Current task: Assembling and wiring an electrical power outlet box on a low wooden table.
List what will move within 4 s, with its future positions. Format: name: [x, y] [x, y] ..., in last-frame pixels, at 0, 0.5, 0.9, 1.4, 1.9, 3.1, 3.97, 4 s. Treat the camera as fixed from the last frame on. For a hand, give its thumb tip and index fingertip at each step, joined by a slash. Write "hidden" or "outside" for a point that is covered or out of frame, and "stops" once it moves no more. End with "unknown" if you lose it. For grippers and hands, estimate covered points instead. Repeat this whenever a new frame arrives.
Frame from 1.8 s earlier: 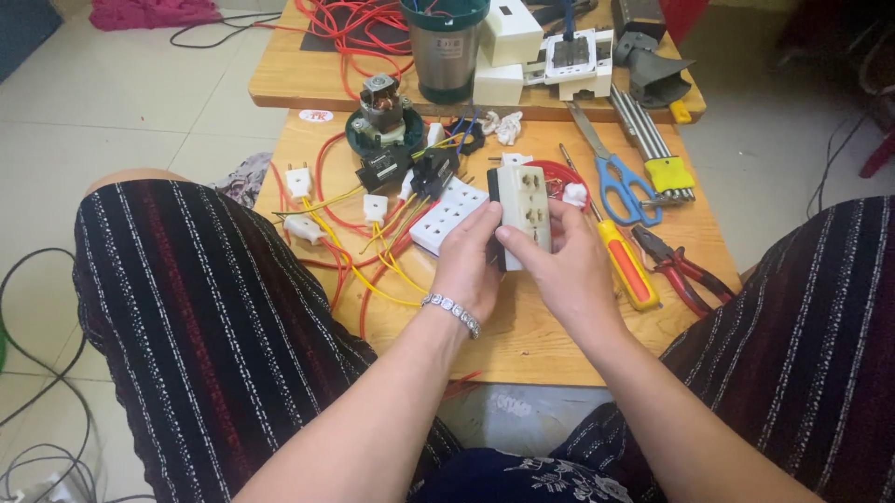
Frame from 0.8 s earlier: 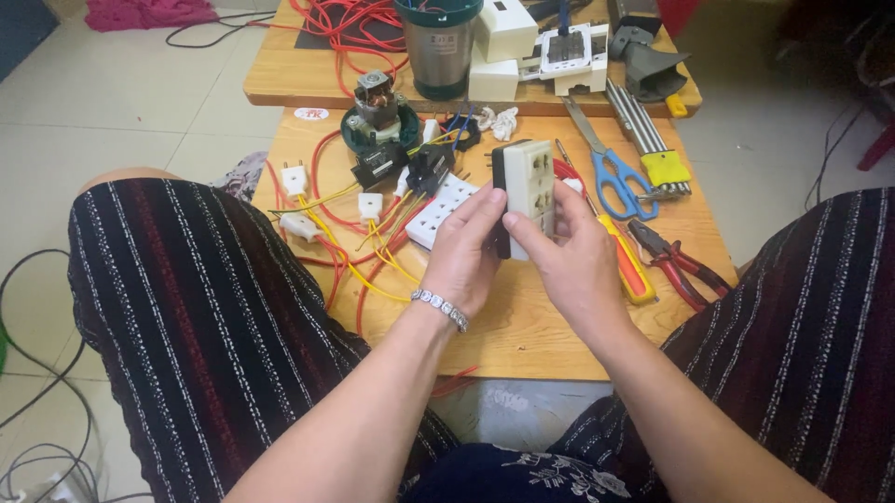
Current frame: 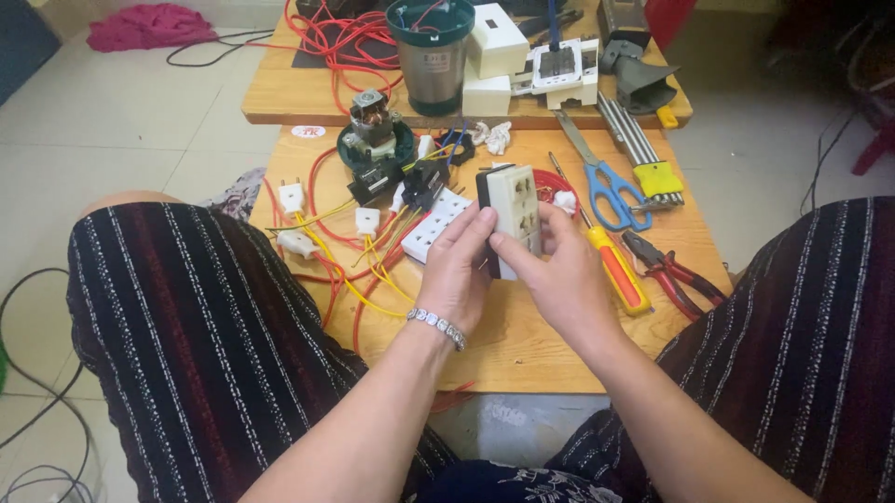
cream outlet box with black base: [509, 218] [504, 225] [501, 227] [500, 231] [501, 234] [509, 222] [493, 225] [493, 224]
left hand: [492, 210]/[489, 196] [482, 199]/[492, 194] [479, 198]/[494, 197] [481, 199]/[491, 199] [481, 199]/[490, 197] [497, 200]/[491, 186] [463, 198]/[481, 198] [463, 197]/[481, 198]
right hand: [492, 242]/[528, 213] [491, 245]/[523, 221] [487, 251]/[519, 222] [485, 254]/[513, 230] [482, 257]/[511, 234] [497, 235]/[517, 224] [514, 219]/[513, 219] [516, 221]/[514, 221]

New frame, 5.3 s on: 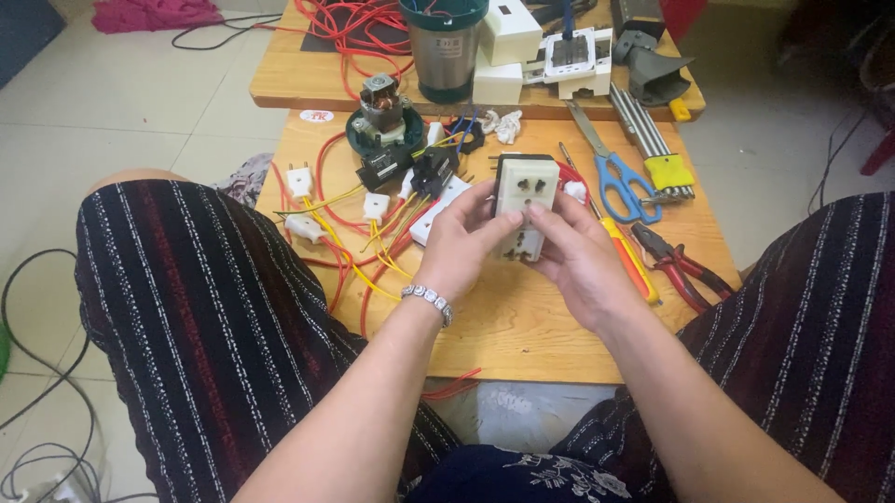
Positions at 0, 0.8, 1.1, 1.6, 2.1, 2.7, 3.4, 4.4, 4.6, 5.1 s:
cream outlet box with black base: [524, 205] [526, 235] [532, 229] [533, 228] [518, 251] [500, 231] stops
left hand: [527, 215]/[502, 185] [525, 213]/[520, 204] [518, 205]/[506, 216] [521, 228]/[502, 210] [538, 254]/[516, 231] [514, 242]/[478, 219] [505, 239]/[471, 218] stops
right hand: [529, 207]/[533, 183] [554, 192]/[550, 188] [570, 191]/[569, 196] [558, 195]/[568, 190] [528, 219]/[528, 201] [585, 227]/[559, 228] [544, 229]/[549, 224] [546, 226]/[545, 222] [547, 231]/[546, 229] [603, 217]/[575, 219]

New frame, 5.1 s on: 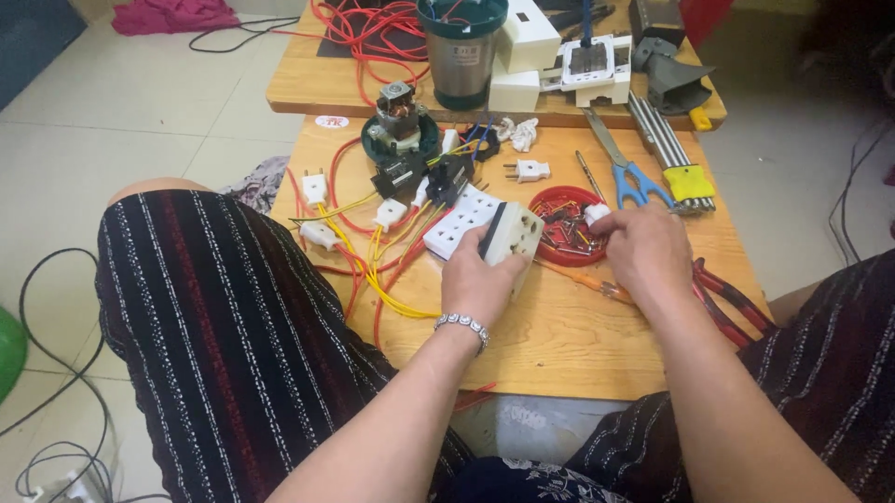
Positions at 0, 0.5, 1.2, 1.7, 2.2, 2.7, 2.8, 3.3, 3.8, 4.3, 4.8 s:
small metal screw: hidden hidden [557, 217] [532, 237] hidden hidden hidden hidden hidden hidden hidden
left hand: [523, 254]/[486, 230] [526, 258]/[489, 231] [528, 261]/[491, 233] [528, 258]/[492, 231] [525, 258]/[494, 228] [530, 260]/[496, 232] [532, 263]/[500, 237] [534, 261]/[500, 235] [531, 266]/[499, 240] [536, 262]/[504, 237] [540, 253]/[502, 233]
right hand: [622, 231]/[592, 232] [569, 247]/[563, 240] [574, 232]/[567, 221] [545, 244]/[541, 234] [543, 238]/[547, 252] [540, 240]/[547, 263] [540, 238]/[549, 267] [541, 238]/[546, 253] [545, 241]/[552, 259] [545, 240]/[543, 262] [594, 282]/[605, 267]

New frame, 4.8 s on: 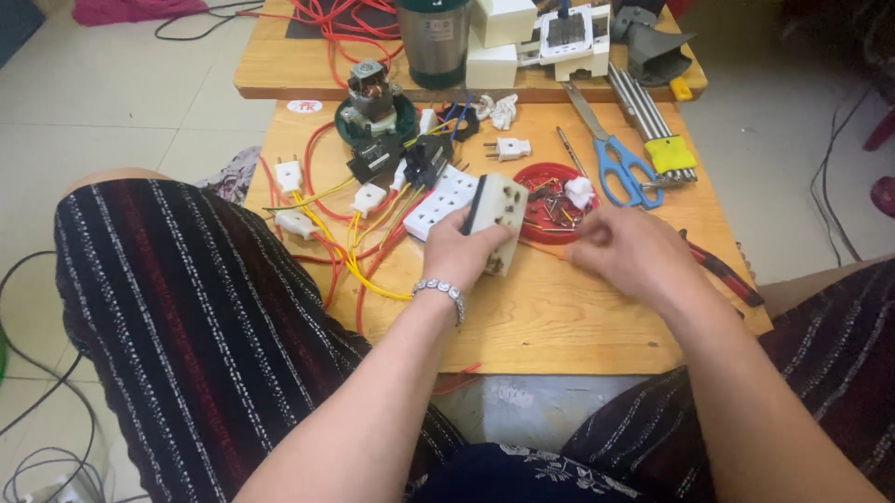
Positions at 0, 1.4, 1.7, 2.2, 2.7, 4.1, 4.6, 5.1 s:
left hand: [517, 231]/[481, 214] [501, 241]/[484, 205] [493, 236]/[471, 204] [494, 236]/[468, 206] [498, 239]/[472, 208] [495, 243]/[474, 209] [493, 241]/[474, 201] [487, 236]/[465, 194]
right hand: [572, 258]/[584, 243] [570, 288]/[563, 272] [558, 275]/[554, 257] [564, 265]/[558, 248] [565, 259]/[560, 248] [572, 253]/[554, 273] [563, 265]/[549, 254] [550, 247]/[540, 261]

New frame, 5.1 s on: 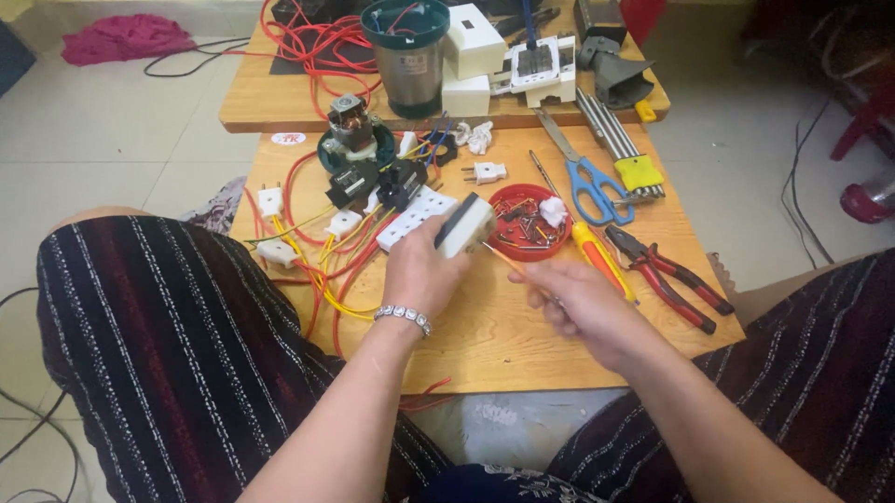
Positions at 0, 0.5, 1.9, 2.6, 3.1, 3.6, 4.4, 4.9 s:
small orange tester screwdriver: [524, 272] [539, 286] [539, 286] [539, 286] [539, 286] [539, 286] hidden hidden
large yellow and red screwdriver: [586, 240] [586, 240] [611, 314] [646, 304] [646, 309] [664, 329] [659, 344] [517, 269]
left hand: [466, 256]/[444, 216] [466, 251]/[441, 224] [469, 255]/[440, 227] [466, 255]/[442, 227] [464, 254]/[439, 225] [465, 262]/[443, 228] [469, 269]/[449, 235] [470, 272]/[451, 234]
right hand: [526, 264]/[518, 278] [564, 257]/[571, 250] [565, 265]/[546, 244] [569, 276]/[556, 273] [568, 277]/[554, 273] [557, 288]/[553, 281] [543, 299]/[547, 289] [537, 285]/[523, 288]

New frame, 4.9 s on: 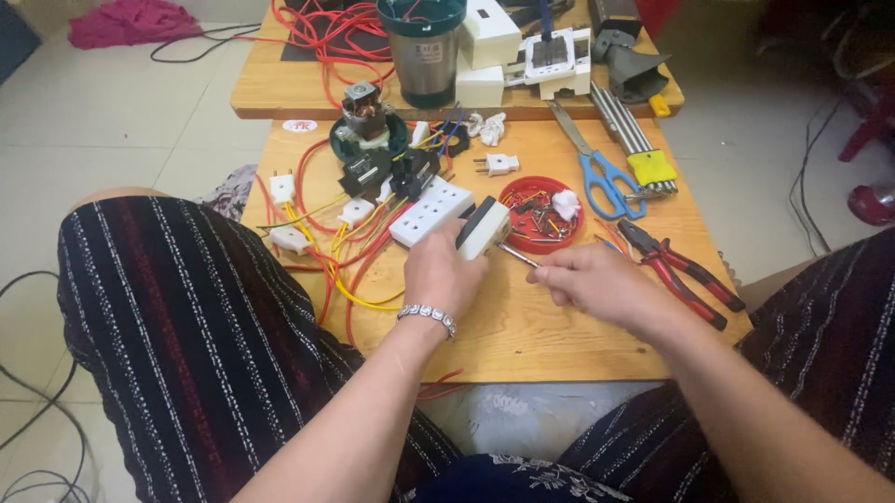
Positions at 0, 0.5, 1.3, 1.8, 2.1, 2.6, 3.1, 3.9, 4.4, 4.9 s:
large yellow and red screwdriver: [529, 260] [663, 340] [684, 337] [650, 324] [515, 252] [661, 319] [665, 322] [656, 329] [664, 324] [675, 328]
right hand: [548, 276]/[533, 279] [533, 274]/[524, 268] [525, 264]/[521, 277] [521, 267]/[518, 260] [526, 257]/[518, 270] [524, 260]/[519, 262] [516, 274]/[520, 256] [515, 257]/[508, 259] [512, 262]/[513, 253] [513, 254]/[504, 253]

